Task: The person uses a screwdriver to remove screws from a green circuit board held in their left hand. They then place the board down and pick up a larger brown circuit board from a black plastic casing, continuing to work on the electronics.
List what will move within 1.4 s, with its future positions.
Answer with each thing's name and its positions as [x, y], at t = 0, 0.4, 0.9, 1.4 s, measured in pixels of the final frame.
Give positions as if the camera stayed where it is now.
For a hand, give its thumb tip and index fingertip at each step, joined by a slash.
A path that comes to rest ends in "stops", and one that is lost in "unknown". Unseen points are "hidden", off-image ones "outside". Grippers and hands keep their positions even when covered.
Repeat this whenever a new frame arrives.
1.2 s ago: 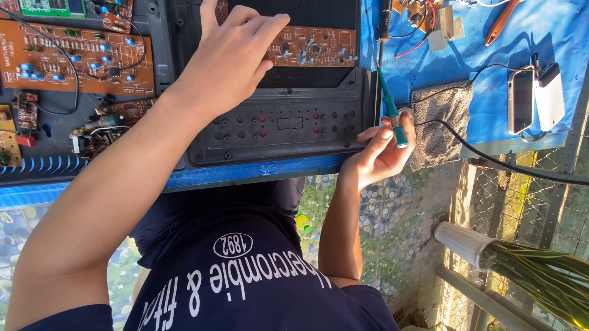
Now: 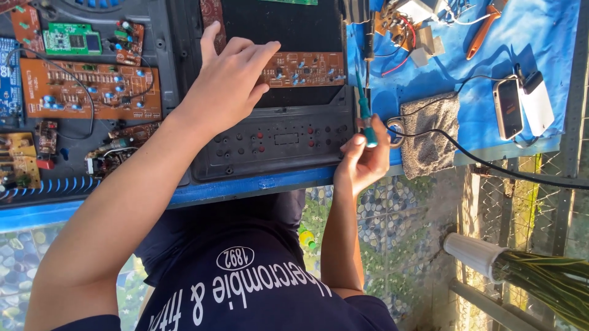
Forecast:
teal-handled screwdriver: [364, 110] [357, 126] [300, 111] [255, 37]
left hand: [263, 86]/[278, 49] [281, 97]/[295, 45] [300, 86]/[316, 88] [257, 48]/[249, 31]
right hand: [361, 138]/[374, 119] [346, 139]/[355, 131] [428, 213]/[409, 207] [496, 100]/[524, 111]

